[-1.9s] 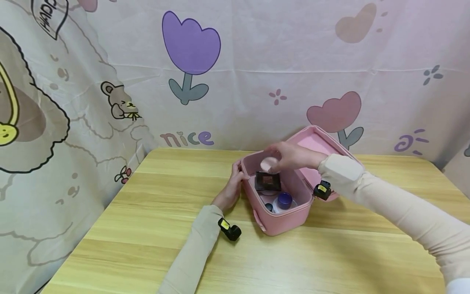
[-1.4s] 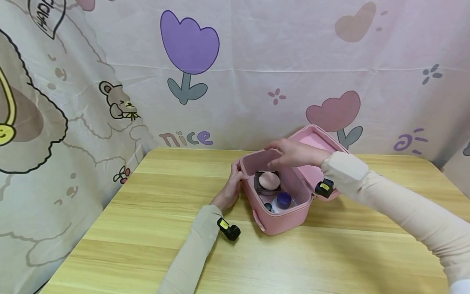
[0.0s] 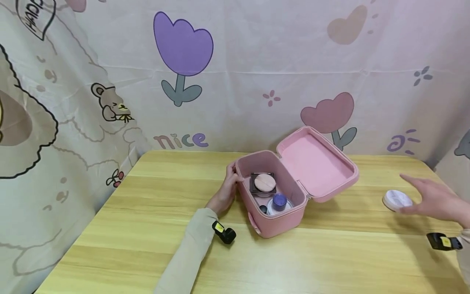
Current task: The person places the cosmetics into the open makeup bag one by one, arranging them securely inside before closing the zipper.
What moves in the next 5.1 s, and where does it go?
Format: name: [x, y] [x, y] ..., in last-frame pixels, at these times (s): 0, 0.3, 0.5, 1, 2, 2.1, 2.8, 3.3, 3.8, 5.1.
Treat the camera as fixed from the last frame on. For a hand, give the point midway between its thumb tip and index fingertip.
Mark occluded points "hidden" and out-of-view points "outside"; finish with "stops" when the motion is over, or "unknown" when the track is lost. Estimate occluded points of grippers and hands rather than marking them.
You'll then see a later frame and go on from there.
round white cosmetic jar: [397, 200] [397, 200] [397, 200] [396, 200] [387, 184] [386, 183] [384, 179] [383, 181] [378, 184] [346, 185]

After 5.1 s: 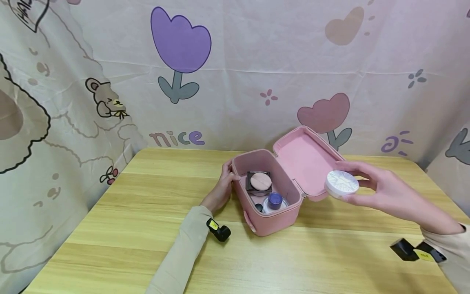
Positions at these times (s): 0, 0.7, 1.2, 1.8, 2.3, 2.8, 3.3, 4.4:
round white cosmetic jar: [342, 184] [316, 176] [301, 171] [281, 160] [270, 158] [263, 160] [265, 171] [272, 171]
right hand: [337, 184] [311, 176] [296, 171] [276, 162] [265, 158] [257, 162] [257, 162] [320, 139]

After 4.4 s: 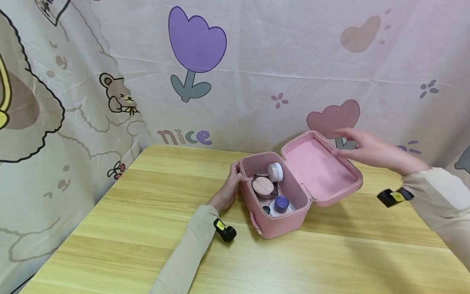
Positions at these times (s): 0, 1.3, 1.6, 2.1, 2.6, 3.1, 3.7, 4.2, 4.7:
left hand: [241, 170] [243, 169] [244, 175] [243, 176] [243, 176] [244, 169] [251, 195] [250, 193] [255, 195]
right hand: [330, 144] [356, 186] [345, 183] [288, 181] [261, 195] [306, 198] [304, 216] [308, 221] [307, 225]

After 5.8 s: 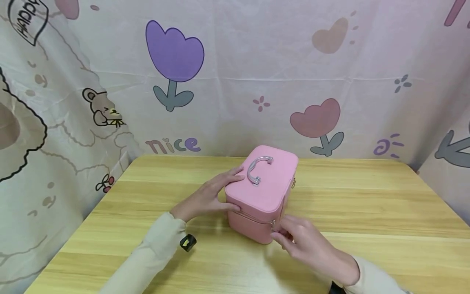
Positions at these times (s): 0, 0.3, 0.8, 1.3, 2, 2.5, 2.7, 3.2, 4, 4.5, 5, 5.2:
left hand: [238, 196] [238, 195] [239, 197] [234, 211] [245, 206] [252, 201] [253, 200] [256, 201] [265, 203] [275, 198] [218, 165] [221, 182]
right hand: [269, 240] [258, 239] [250, 234] [278, 237] [298, 221] [297, 221] [294, 225] [281, 234] [279, 239] [289, 233] [301, 222] [305, 218]

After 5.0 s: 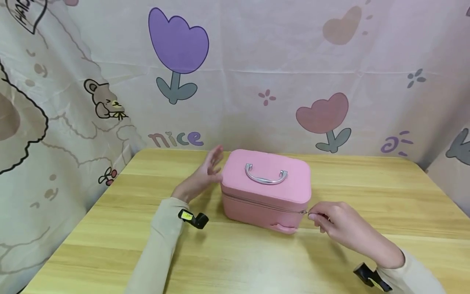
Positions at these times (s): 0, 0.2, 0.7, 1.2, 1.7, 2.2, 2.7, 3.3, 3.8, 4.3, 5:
left hand: [221, 161] [225, 178] [229, 185] [230, 187] [231, 188] [232, 188] [232, 189] [232, 191] [232, 189] [236, 192] [247, 195]
right hand: [306, 221] [310, 217] [310, 222] [297, 222] [283, 223] [262, 224] [251, 224] [231, 224] [240, 226] [266, 232] [284, 241]

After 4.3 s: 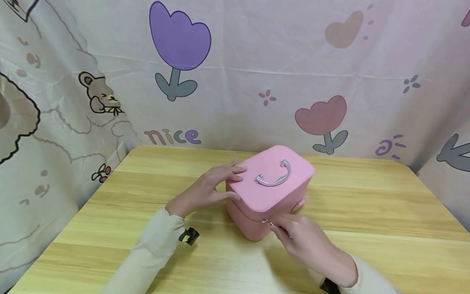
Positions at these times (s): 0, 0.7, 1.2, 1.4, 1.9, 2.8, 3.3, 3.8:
left hand: [236, 192] [248, 195] [258, 198] [262, 200] [272, 206] [255, 193] [259, 195] [265, 198]
right hand: [267, 232] [285, 240] [290, 242] [286, 241] [283, 239] [308, 237] [307, 236] [301, 243]

